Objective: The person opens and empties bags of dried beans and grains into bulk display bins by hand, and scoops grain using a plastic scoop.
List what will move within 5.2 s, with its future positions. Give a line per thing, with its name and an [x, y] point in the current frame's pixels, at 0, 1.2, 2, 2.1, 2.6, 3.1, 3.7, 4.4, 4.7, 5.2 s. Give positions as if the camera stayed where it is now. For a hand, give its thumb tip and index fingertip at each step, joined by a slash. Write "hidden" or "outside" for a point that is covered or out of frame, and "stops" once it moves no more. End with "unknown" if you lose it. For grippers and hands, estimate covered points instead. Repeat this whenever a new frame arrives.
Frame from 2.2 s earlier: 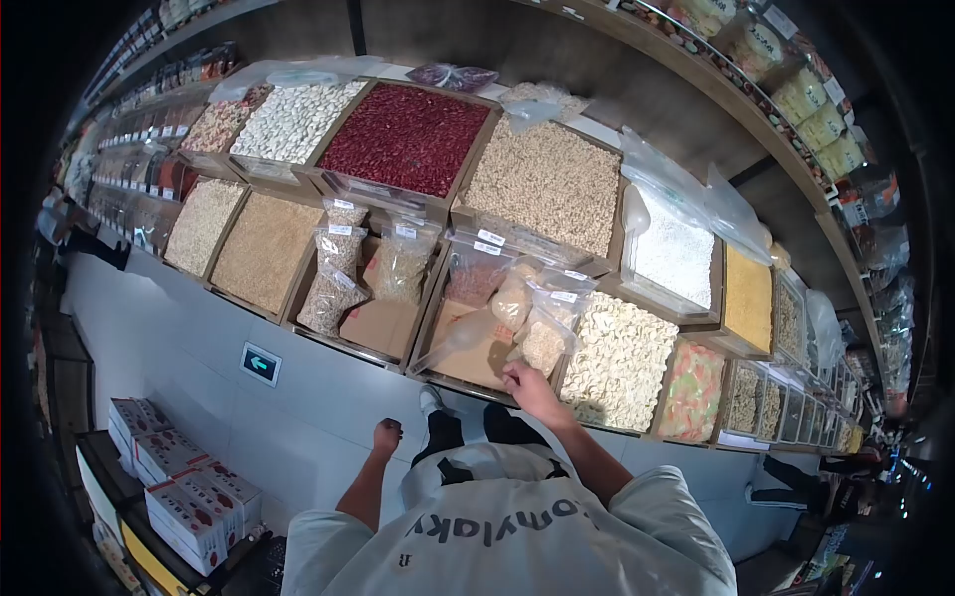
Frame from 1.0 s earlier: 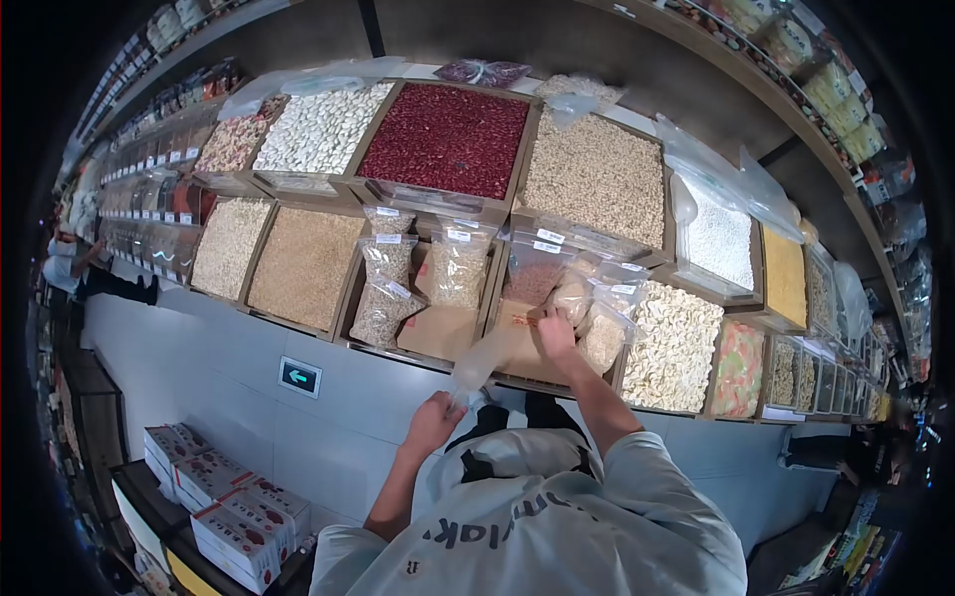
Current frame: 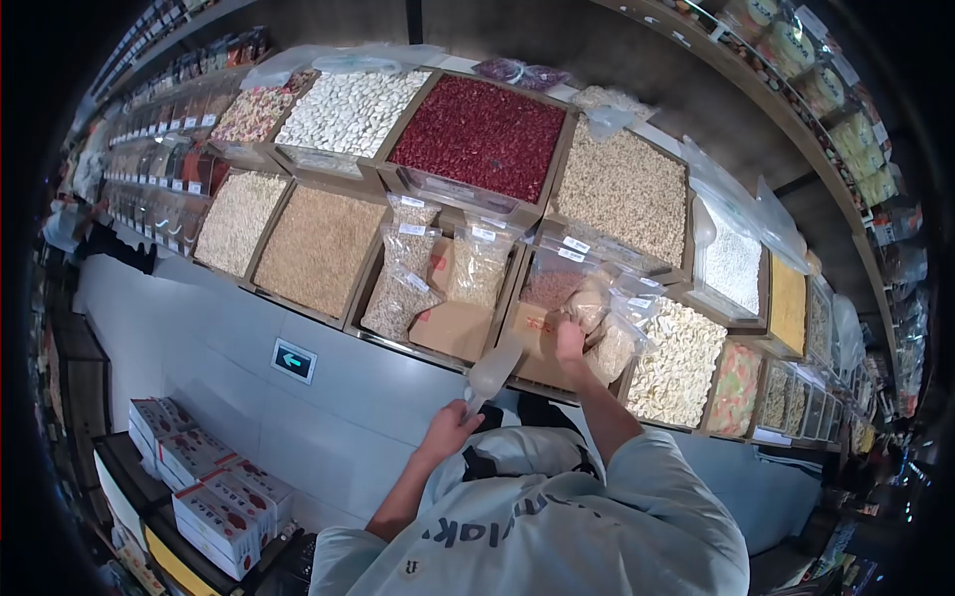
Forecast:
clear plastic scoop: [492, 370] [499, 362] [559, 348] [560, 346] [589, 342] [562, 337] [543, 335] stops
plastic bag of red beans: [521, 73] [521, 73] [521, 73] [521, 73] [521, 73] [521, 73] [521, 73] [518, 74] [533, 88] [522, 63]
left hand: [481, 417]/[464, 418] [487, 412]/[470, 412] [532, 388]/[525, 378] [533, 389]/[523, 378] [611, 397]/[602, 385] [569, 381]/[562, 376] [478, 310]/[477, 302] [363, 279]/[365, 276] [323, 244]/[325, 245] [333, 194]/[337, 191]
right hand: [562, 325]/[564, 320] [521, 308]/[522, 302] [687, 341]/[689, 352] [670, 356]/[671, 362] [676, 356]/[676, 366] [593, 358]/[598, 356] [738, 166]/[732, 169] [508, 65]/[520, 65] [523, 66]/[533, 71] [503, 16]/[521, 21]

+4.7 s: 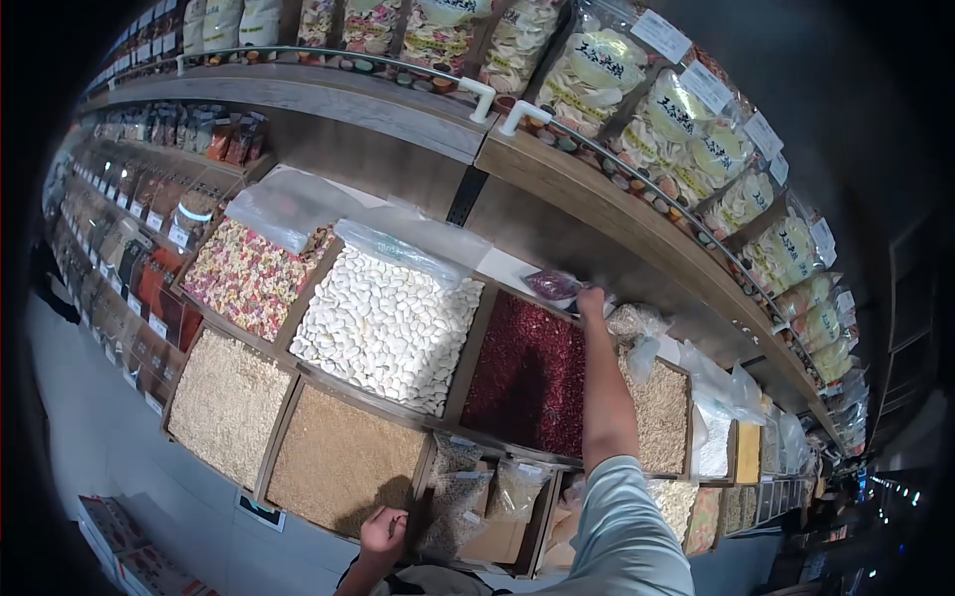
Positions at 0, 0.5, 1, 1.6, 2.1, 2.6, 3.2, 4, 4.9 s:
plastic bag of red beans: [560, 288] [596, 310] [512, 530] [499, 481] [435, 468] [433, 473] [421, 503] [447, 540] [586, 530]
left hand: [403, 519]/[403, 517] [438, 496]/[438, 489] [533, 550]/[541, 518] [496, 533]/[495, 526] [455, 507]/[453, 503] [450, 499]/[459, 503] [441, 497]/[444, 518] [405, 498]/[419, 530] [608, 527]/[608, 502]
right hand: [576, 287]/[580, 290] [635, 305]/[646, 312] [571, 528]/[584, 520] [500, 511]/[501, 490] outside/[441, 582] [497, 551]/[504, 535] [459, 564]/[466, 555] [538, 592]/outside [688, 565]/[686, 585]

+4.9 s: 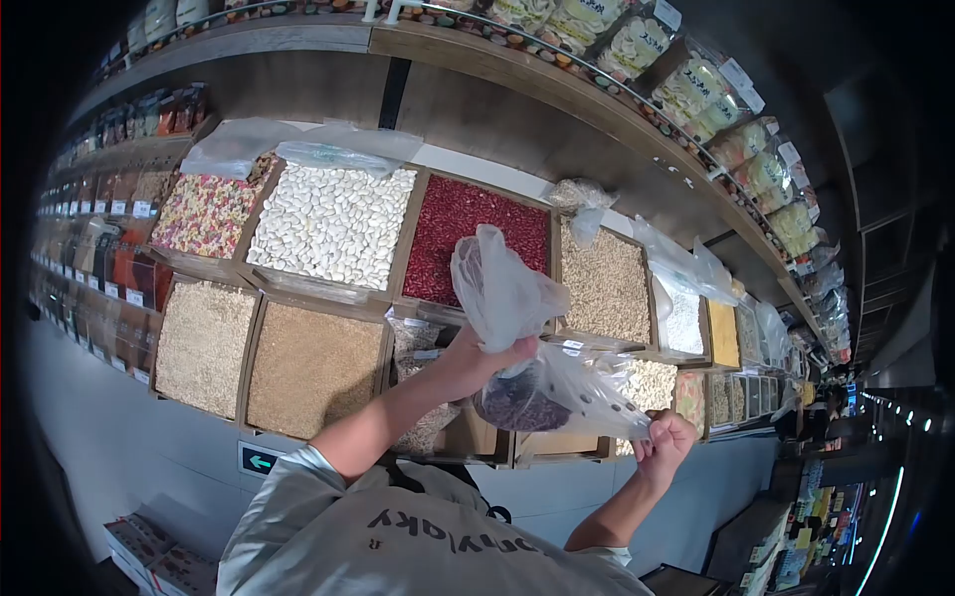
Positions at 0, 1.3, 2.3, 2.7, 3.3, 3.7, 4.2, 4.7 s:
plastic bag of red beans: [537, 381] [585, 252] [590, 221] [598, 219] [582, 211] [562, 202] [573, 180] [568, 192]
left hand: [532, 340]/[532, 318] [500, 240]/[516, 236] [499, 222]/[525, 217] [509, 222]/[536, 216] [525, 271]/[540, 284] [559, 279]/[549, 252] [516, 228]/[517, 217] [503, 199]/[503, 192]
right hand: [649, 404]/[653, 431] [658, 222]/[656, 238] [651, 186]/[647, 198] [658, 182]/[648, 189] [647, 170]/[649, 185] [616, 151]/[613, 167] [618, 135]/[615, 155] [609, 143]/[605, 158]

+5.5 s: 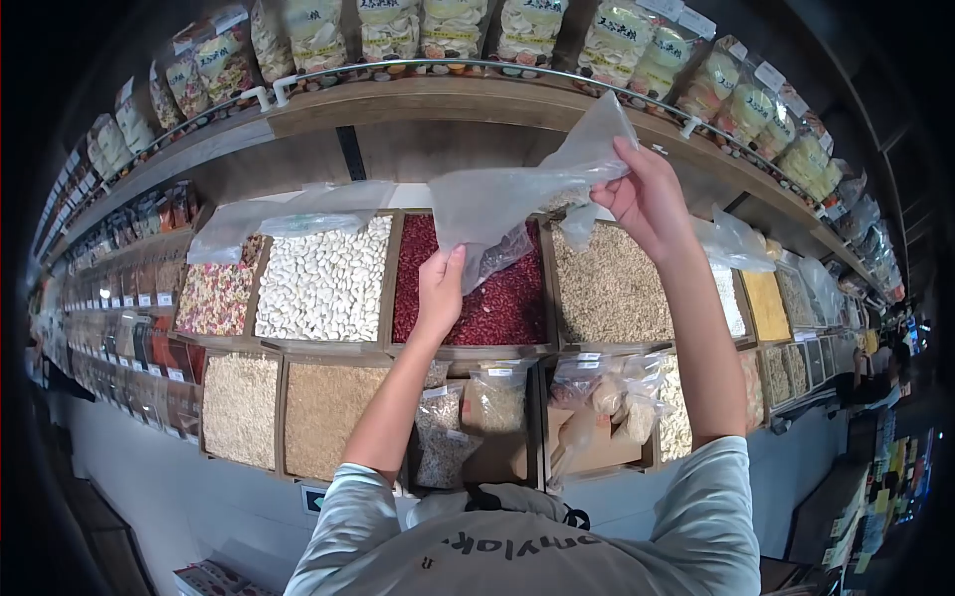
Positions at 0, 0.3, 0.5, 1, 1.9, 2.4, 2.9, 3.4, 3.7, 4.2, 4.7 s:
plastic bag of red beans: [522, 198] [519, 226] [482, 228] [477, 242] [410, 416] [398, 428] [435, 523] [341, 529] [279, 469] [263, 459] [173, 411]
empty clear plastic bag: [231, 229] [231, 229] [231, 229] [231, 229] [231, 229] [231, 229] [231, 229] [231, 229] [231, 229] [235, 233] [213, 255]
left hand: [463, 251]/[472, 253] [441, 247]/[459, 244] [419, 244]/[435, 231] [402, 250]/[432, 247] [333, 378]/[342, 379] [372, 433]/[362, 396] [399, 510]/[379, 492] [349, 525]/[355, 519] [222, 416]/[223, 405] [195, 251]/[197, 250] [161, 304]/[161, 293]
right hand: [621, 136]/[604, 145] [662, 189]/[639, 187] [601, 280]/[622, 250] [529, 280]/[536, 244] [482, 386]/[486, 376] [422, 414]/[434, 396] [458, 500]/[457, 485] [345, 541]/[334, 507] [288, 468]/[284, 450] [268, 441]/[269, 448] [172, 374]/[180, 347]

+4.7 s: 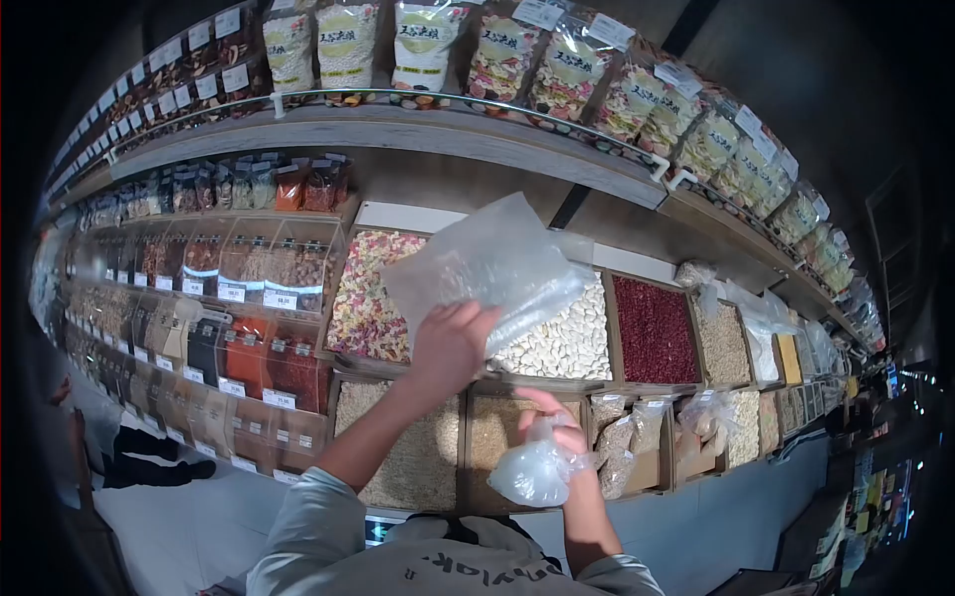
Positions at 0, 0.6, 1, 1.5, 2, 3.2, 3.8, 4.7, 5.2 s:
plastic bag of red beans: [534, 471] [530, 433] [538, 451] [548, 458] [602, 497] [748, 540] [778, 469] [791, 422] [792, 427]
empty clear plastic bag: [570, 250] [570, 250] [544, 251] [609, 480] hidden hidden hidden hidden hidden
left hand: [480, 331]/[492, 317] [479, 465]/[488, 458] [522, 481]/[527, 476] [534, 471]/[541, 468] [599, 567]/[606, 565] [762, 522]/[762, 523] [780, 453]/[780, 436] [781, 437]/[774, 432] [790, 427]/[786, 421]
right hand: [551, 426]/[524, 391] [536, 446]/[520, 425] [563, 271]/[559, 258] [620, 448]/[617, 444] [577, 471]/[574, 461] [740, 544]/[743, 532] [782, 466]/[781, 460] [793, 432]/[795, 412] [818, 400]/[817, 392]

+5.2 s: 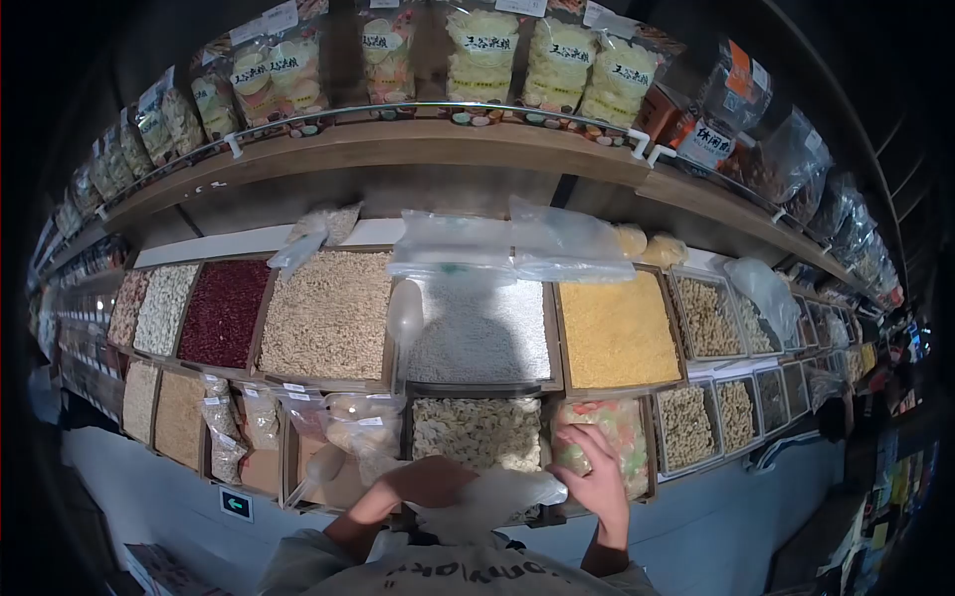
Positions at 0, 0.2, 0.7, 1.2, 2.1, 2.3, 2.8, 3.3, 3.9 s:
plastic bag of red beans: [492, 504] [475, 509] [472, 403] [520, 371] [432, 292] [424, 281] [594, 358] [601, 301] [316, 340]
left hand: [464, 502]/[471, 484] [474, 488]/[493, 481] [493, 393]/[503, 385] [439, 253]/[438, 245] [368, 334]/[370, 325] [395, 323]/[393, 311] [582, 303]/[591, 285] [582, 270]/[584, 265] [408, 426]/[404, 412]
right hand: [556, 462]/[560, 434] [495, 488]/[493, 450] [503, 422]/[491, 376] [542, 339]/[536, 340] [598, 335]/[546, 303] [559, 364]/[540, 259] [561, 373]/[577, 351] [608, 305]/[608, 299] [359, 357]/[363, 338]

